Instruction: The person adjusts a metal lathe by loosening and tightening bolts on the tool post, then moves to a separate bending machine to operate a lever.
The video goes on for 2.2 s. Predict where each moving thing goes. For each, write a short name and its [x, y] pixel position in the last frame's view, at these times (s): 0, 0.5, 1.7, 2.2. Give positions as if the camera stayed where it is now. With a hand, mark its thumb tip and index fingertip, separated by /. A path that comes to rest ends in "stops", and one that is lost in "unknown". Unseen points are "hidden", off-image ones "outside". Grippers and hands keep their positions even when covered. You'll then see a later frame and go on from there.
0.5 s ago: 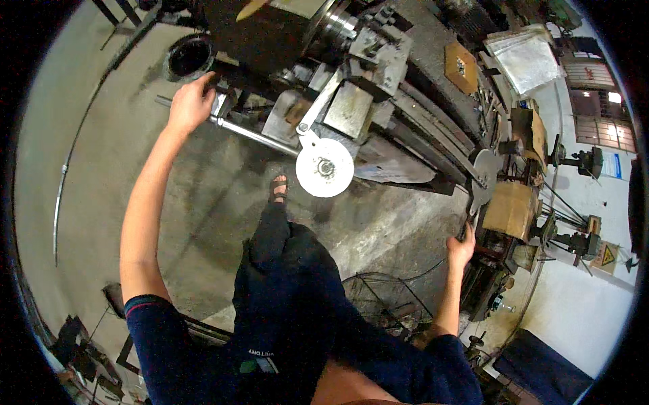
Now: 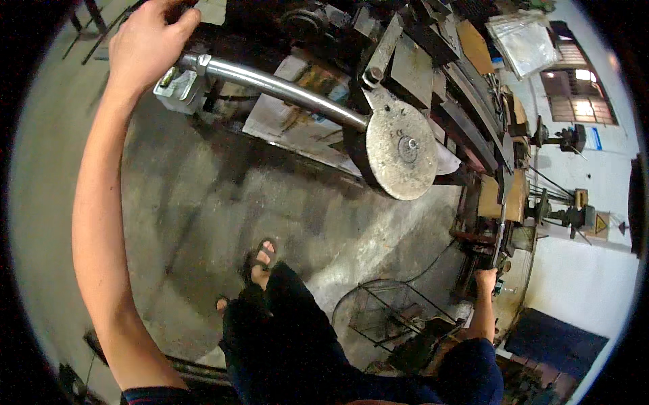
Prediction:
steel lever with round cam disc: [355, 120] [373, 100] [333, 133] [366, 85]
dark flat lever with round pivot plate: [500, 231] [503, 232] [512, 219] [510, 207]
right hand: [481, 272]/[493, 270] [484, 268]/[493, 270] [496, 233]/[508, 243] [501, 236]/[507, 239]

